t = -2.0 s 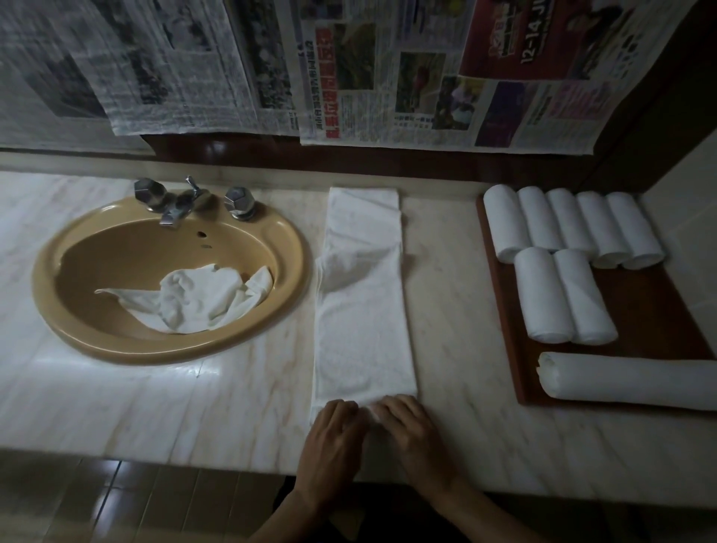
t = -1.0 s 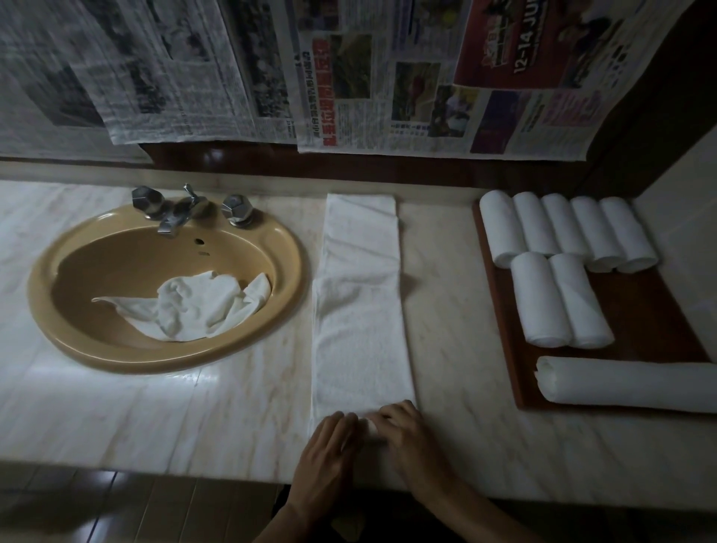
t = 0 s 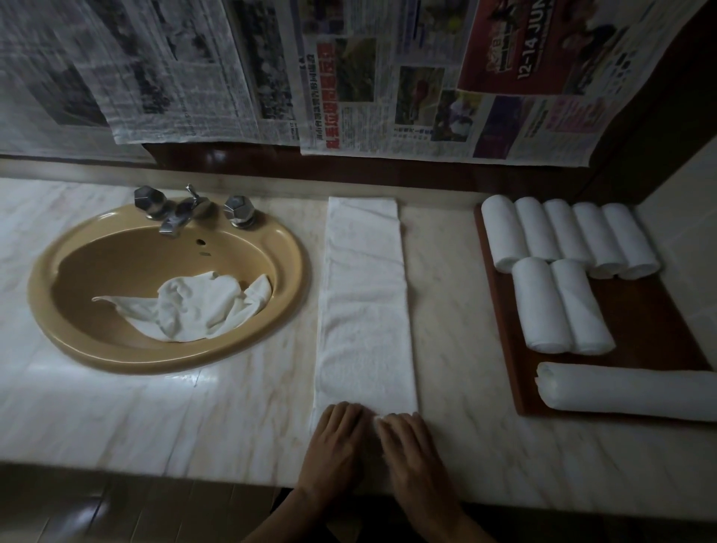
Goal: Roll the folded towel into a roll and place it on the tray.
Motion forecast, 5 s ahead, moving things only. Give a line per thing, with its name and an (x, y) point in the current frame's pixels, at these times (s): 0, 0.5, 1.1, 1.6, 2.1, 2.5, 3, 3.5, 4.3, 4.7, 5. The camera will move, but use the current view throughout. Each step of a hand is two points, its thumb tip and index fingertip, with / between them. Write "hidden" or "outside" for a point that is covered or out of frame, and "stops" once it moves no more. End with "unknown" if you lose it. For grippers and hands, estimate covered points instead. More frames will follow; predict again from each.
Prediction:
white hand towel: (365, 316) (366, 318) (367, 308) (365, 313) (366, 304) (365, 321) (365, 316) (362, 334) (360, 342) (360, 335) (360, 343)
left hand: (367, 451)/(370, 423) (360, 451)/(362, 432) (370, 421)/(372, 410) (356, 434)/(358, 407) (354, 405)/(361, 391) (345, 442)/(355, 404) (363, 405)/(365, 394) (354, 441)/(356, 406) (348, 441)/(350, 410) (356, 405)/(359, 395) (344, 428)/(347, 391)
right hand: (393, 444)/(384, 418) (388, 433)/(376, 422) (388, 431)/(388, 396) (387, 424)/(380, 397) (397, 413)/(388, 383) (389, 425)/(377, 404) (389, 412)/(381, 387) (389, 433)/(371, 411) (380, 428)/(374, 400) (385, 414)/(387, 386) (375, 413)/(379, 385)

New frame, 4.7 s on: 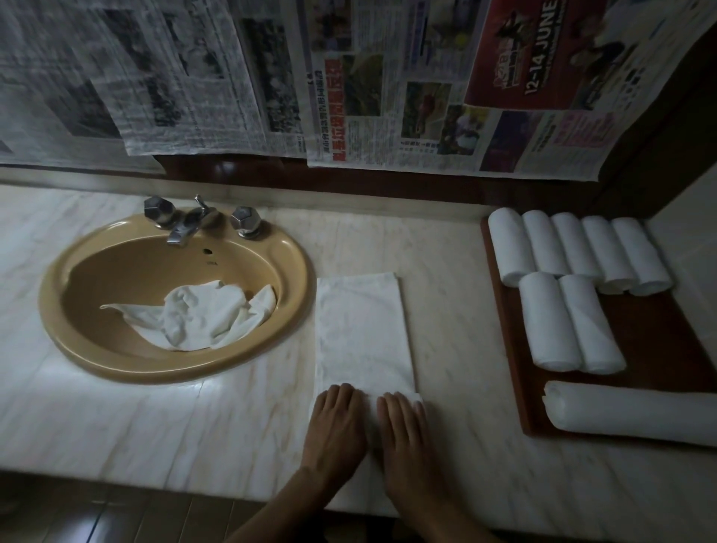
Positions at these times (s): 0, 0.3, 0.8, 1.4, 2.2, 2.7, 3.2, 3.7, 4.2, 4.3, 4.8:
white hand towel: (363, 349) (363, 357) (362, 357) (362, 370) (363, 377) (364, 368) (365, 362) (366, 348) (363, 356) (364, 360) (541, 336)
left hand: (358, 422)/(362, 411) (345, 445)/(350, 406) (360, 412)/(362, 401) (355, 428)/(353, 399) (348, 434)/(349, 401) (360, 435)/(354, 374) (357, 421)/(348, 361) (367, 374)/(354, 324) (363, 383)/(358, 338) (360, 386)/(361, 341) (491, 338)/(519, 309)
right hand: (387, 432)/(390, 402) (377, 429)/(382, 401) (383, 418)/(386, 390) (383, 425)/(386, 390) (375, 411)/(378, 374) (373, 418)/(379, 378) (377, 402)/(376, 352) (367, 375)/(373, 324) (362, 392)/(376, 338) (364, 389)/(379, 344) (517, 356)/(542, 326)

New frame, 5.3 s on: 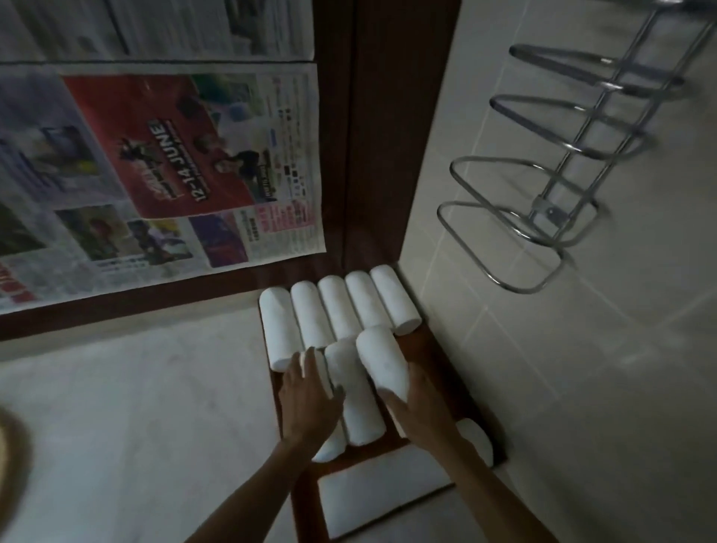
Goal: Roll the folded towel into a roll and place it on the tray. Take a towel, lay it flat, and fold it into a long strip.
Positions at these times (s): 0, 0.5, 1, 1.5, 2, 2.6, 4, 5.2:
left hand: (343, 386)/(313, 348) (337, 382)/(299, 351) (343, 379)/(302, 350) (330, 378)/(294, 352) (79, 448)/(90, 439) outside outside outside
right hand: (377, 385)/(403, 358) (372, 380)/(394, 350) (370, 371)/(374, 337) (365, 367)/(377, 338) (134, 445)/(117, 441) outside outside (98, 202)/(84, 206)

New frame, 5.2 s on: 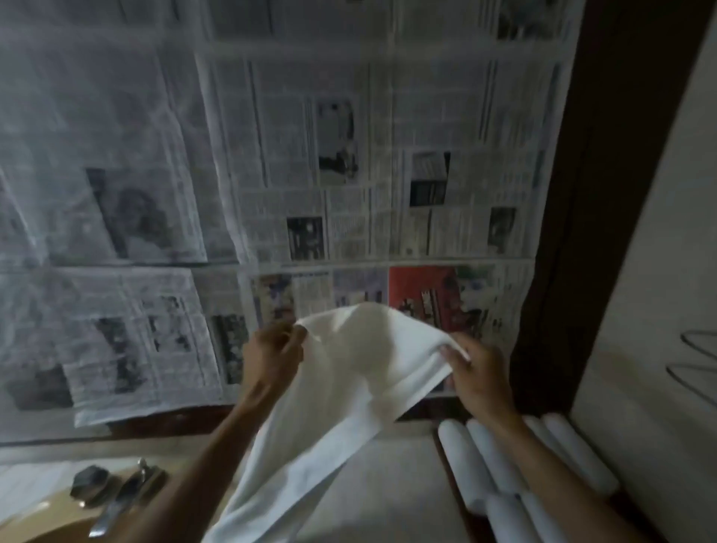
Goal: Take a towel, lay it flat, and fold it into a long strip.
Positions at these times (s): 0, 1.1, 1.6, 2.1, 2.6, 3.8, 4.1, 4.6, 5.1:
white hand towel: (336, 403) outside outside outside outside outside outside outside outside
left hand: (300, 329)/(305, 348) outside/(327, 532) outside outside outside outside outside outside outside
right hand: (442, 344)/(434, 346) outside outside outside outside outside outside outside outside

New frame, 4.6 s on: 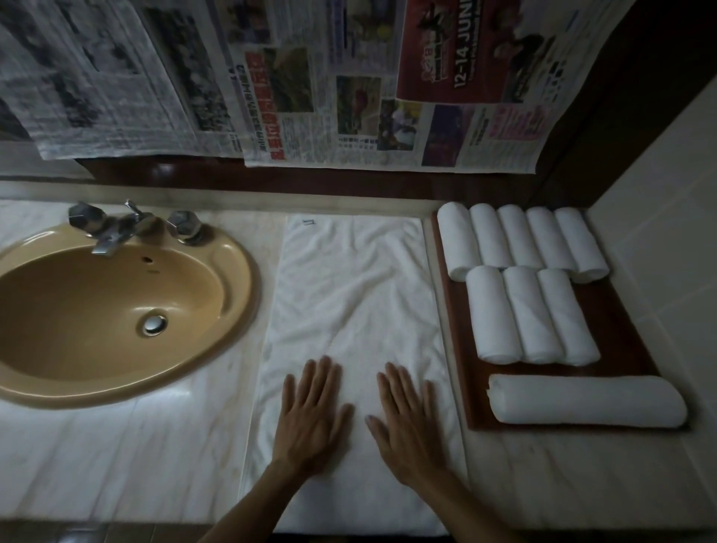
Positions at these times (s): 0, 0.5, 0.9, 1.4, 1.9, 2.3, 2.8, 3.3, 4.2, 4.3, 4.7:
white hand towel: (356, 367) (354, 361) (356, 332) (356, 305) (359, 297) (357, 297) (351, 301) (356, 297) (358, 313) stops
left hand: (344, 404)/(331, 366) (299, 380)/(279, 358) (320, 311)/(308, 293) (357, 272)/(353, 254) (362, 245)/(361, 231) (361, 232)/(353, 219) (322, 237)/(315, 218) (321, 237)/(316, 217) (324, 266)/(314, 242) stops
right hand: (370, 415)/(382, 379) (412, 387)/(426, 362) (396, 331)/(402, 310) (373, 267)/(374, 256) (386, 267)/(391, 252) (385, 262)/(389, 251) (363, 255)/(368, 242) (387, 229)/(399, 216) (382, 250)/(387, 239) (393, 241)/(396, 225) (414, 225)/(419, 217)

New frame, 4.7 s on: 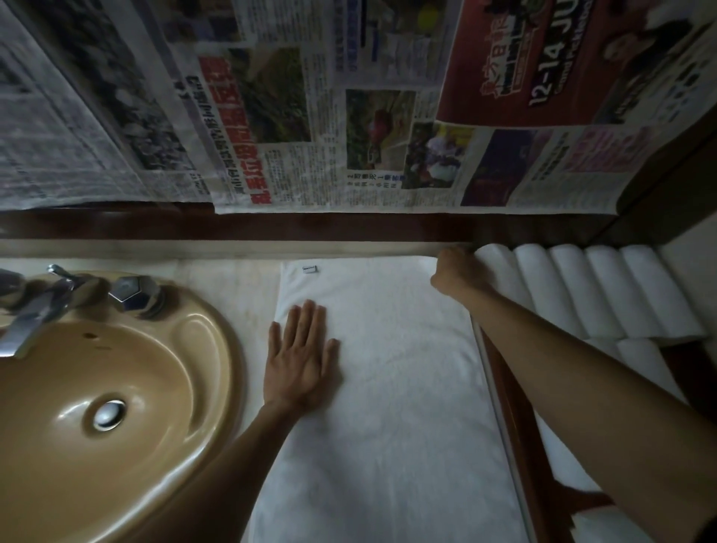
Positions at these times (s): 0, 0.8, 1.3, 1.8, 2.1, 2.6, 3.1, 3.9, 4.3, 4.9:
white hand towel: (383, 405) (351, 416) (356, 434) (337, 421) (329, 408) (329, 403) (330, 397) (325, 390) (321, 381) (319, 376)
left hand: (332, 339)/(316, 304) (324, 340)/(312, 305) (355, 386)/(340, 392) (294, 371)/(308, 384) (271, 374)/(281, 384) (273, 344)/(273, 349) (273, 338)/(276, 346) (267, 335)/(272, 346) (275, 290)/(274, 296) (268, 279)/(273, 281)
right hand: (443, 273)/(447, 260) (334, 282)/(333, 275) (335, 279)/(333, 282) (326, 251)/(323, 263) (330, 274)/(329, 271) (332, 273)/(329, 265) (327, 261)/(332, 253) (344, 315)/(348, 296) (346, 321)/(359, 294) (346, 322)/(354, 294)

